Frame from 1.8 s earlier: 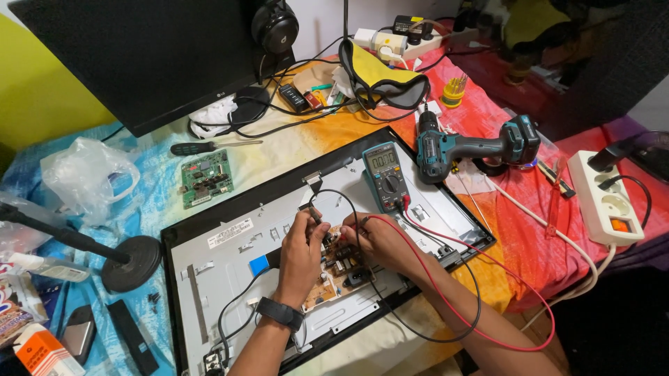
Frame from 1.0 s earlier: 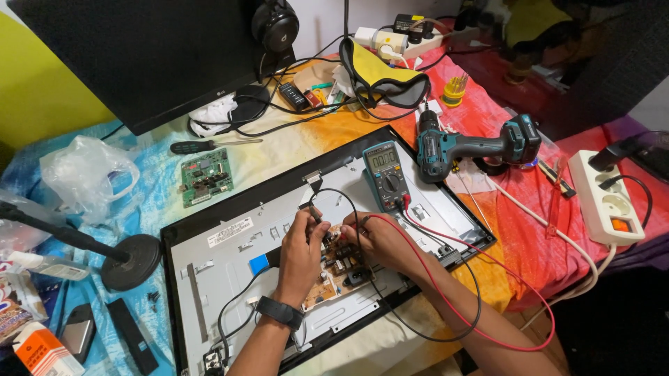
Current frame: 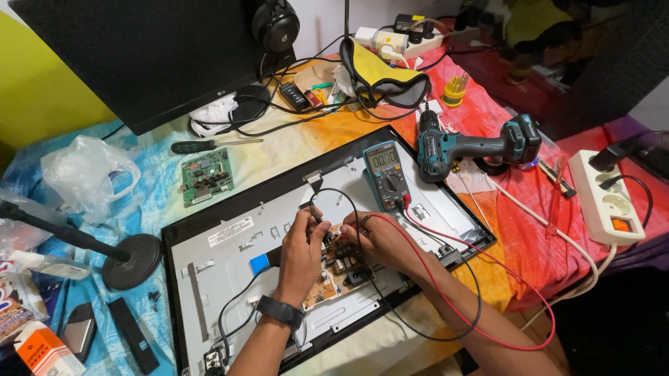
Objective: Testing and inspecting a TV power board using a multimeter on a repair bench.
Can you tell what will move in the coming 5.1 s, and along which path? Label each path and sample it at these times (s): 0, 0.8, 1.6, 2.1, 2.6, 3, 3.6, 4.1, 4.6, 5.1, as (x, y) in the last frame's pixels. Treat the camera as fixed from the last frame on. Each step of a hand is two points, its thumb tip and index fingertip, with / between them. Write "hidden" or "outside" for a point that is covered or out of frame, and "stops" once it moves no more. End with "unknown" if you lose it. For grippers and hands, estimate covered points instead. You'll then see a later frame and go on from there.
brown and green TV power board: (334, 269) (334, 269) (334, 269) (333, 267) (331, 264) (316, 229) (310, 211) (294, 218) (302, 214) (315, 223)
red multimeter probe: (352, 225) (352, 225) (354, 232) (428, 175) (471, 199) (503, 217) stops
black multimeter probe: (316, 215) (315, 215) (340, 221) (431, 168) (474, 175) (505, 179) stops
black sleeved connector cable: (236, 295) (236, 295) (236, 295) (236, 295) (236, 295) (236, 295) (236, 291) (236, 288) (244, 292) (257, 283)
left hand: (326, 223)/(321, 220) (326, 221)/(322, 218) (341, 232)/(337, 221) (325, 232)/(320, 222) (321, 250)/(315, 238) (301, 227)/(288, 210) (260, 217)/(247, 207) (244, 238)/(254, 220) (247, 249)/(256, 249) (224, 311)/(242, 301)
right hand: (341, 225)/(341, 229) (339, 225)/(342, 229) (338, 240)/(331, 227) (445, 166)/(430, 165) (503, 160)/(493, 163) (324, 224)/(325, 201) (332, 190)/(322, 183) (314, 209)/(308, 184) (301, 205)/(308, 182) (313, 200)/(316, 190)

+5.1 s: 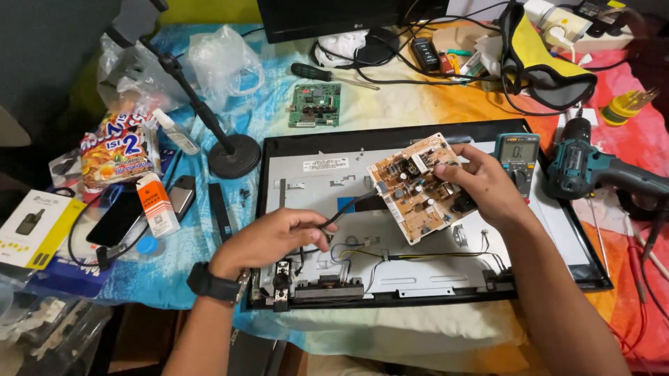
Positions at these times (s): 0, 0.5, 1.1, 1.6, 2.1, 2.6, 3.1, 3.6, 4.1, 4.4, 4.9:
brown and green TV power board: (423, 188) (460, 151) (442, 160) (441, 157) (428, 144) (439, 157) (439, 156) (437, 157) (434, 158) (443, 160) (442, 159)
black sleeved connector cable: (327, 222) (350, 157) (371, 217) (366, 210) (364, 204) (364, 206) (360, 204) (359, 210) (357, 210) (361, 211) (362, 211)
left hand: (319, 233)/(333, 231) (391, 155)/(374, 123) (395, 147)/(400, 142) (384, 141)/(395, 143) (369, 137)/(375, 135) (382, 143)/(390, 135) (382, 142)/(391, 138) (382, 142)/(388, 135) (372, 139)/(379, 133) (376, 145)/(385, 141) (377, 147)/(386, 140)
right hand: (435, 165)/(436, 157) (475, 139)/(486, 130) (459, 152)/(472, 136) (474, 145)/(473, 130) (455, 125)/(459, 111) (483, 139)/(470, 125) (496, 146)/(477, 126) (491, 144)/(477, 123) (487, 146)/(465, 129) (504, 143)/(488, 166) (497, 156)/(483, 161)

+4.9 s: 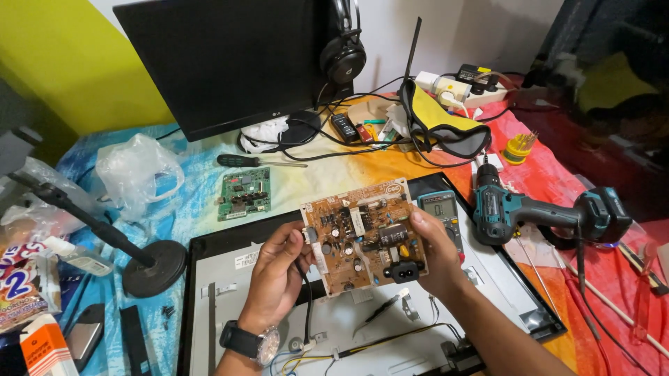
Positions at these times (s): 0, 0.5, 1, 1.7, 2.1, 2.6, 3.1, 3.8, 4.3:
right hand: (411, 228)/(401, 234) (413, 214)/(386, 216) (408, 215)/(396, 229) (410, 215)/(395, 224) (413, 213)/(387, 215) (412, 216)/(405, 230) (409, 216)/(398, 228) (413, 216)/(397, 227) (430, 219)/(409, 210)

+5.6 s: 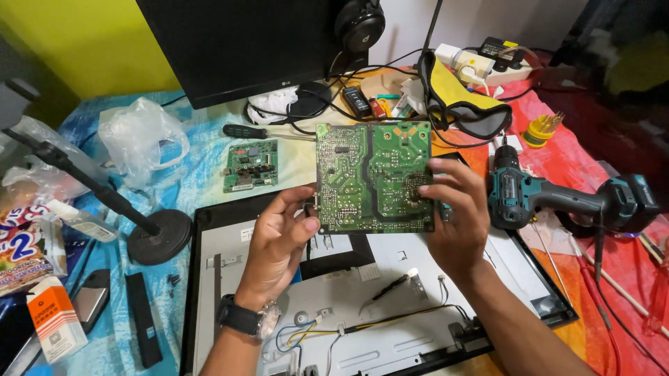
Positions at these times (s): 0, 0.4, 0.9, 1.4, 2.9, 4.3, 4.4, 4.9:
brown and green TV power board: (374, 178) (371, 176) (366, 173) (367, 176) (371, 205) (378, 191) stops
black sleeved connector cable: (308, 247) (311, 247) (310, 245) (310, 246) (284, 295) (302, 311) stops
left hand: (313, 220)/(309, 189) (310, 223)/(305, 196) (307, 219)/(300, 191) (308, 217)/(304, 193) (314, 206)/(317, 192) (321, 219)/(335, 223) stops
right hand: (416, 191)/(419, 188) (424, 190)/(434, 178) (429, 193)/(435, 177) (422, 193)/(426, 175) (417, 182)/(400, 185) (439, 203)/(444, 196) (439, 203)/(442, 192) (438, 198)/(431, 182)

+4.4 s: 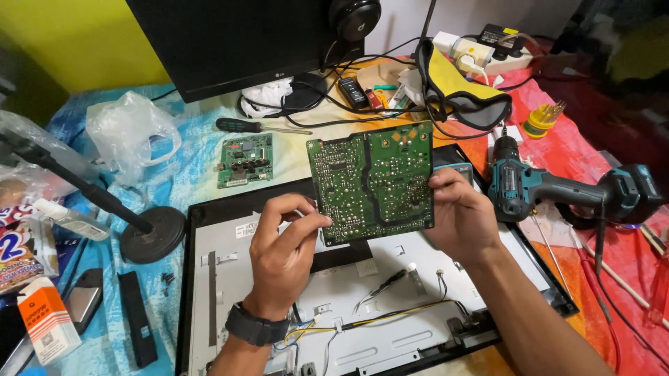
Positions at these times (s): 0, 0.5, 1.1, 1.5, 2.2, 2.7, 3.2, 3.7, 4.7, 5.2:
left hand: (315, 215)/(328, 219) (311, 215)/(327, 218) (308, 217)/(316, 197) (304, 215)/(316, 191) (306, 211)/(318, 186) stops
right hand: (437, 196)/(440, 185) (436, 192)/(429, 175) (436, 190)/(429, 177) (435, 193)/(429, 179) (434, 195)/(420, 176) (432, 190)/(420, 150) (430, 185)/(418, 137) (429, 188)/(420, 137) stops

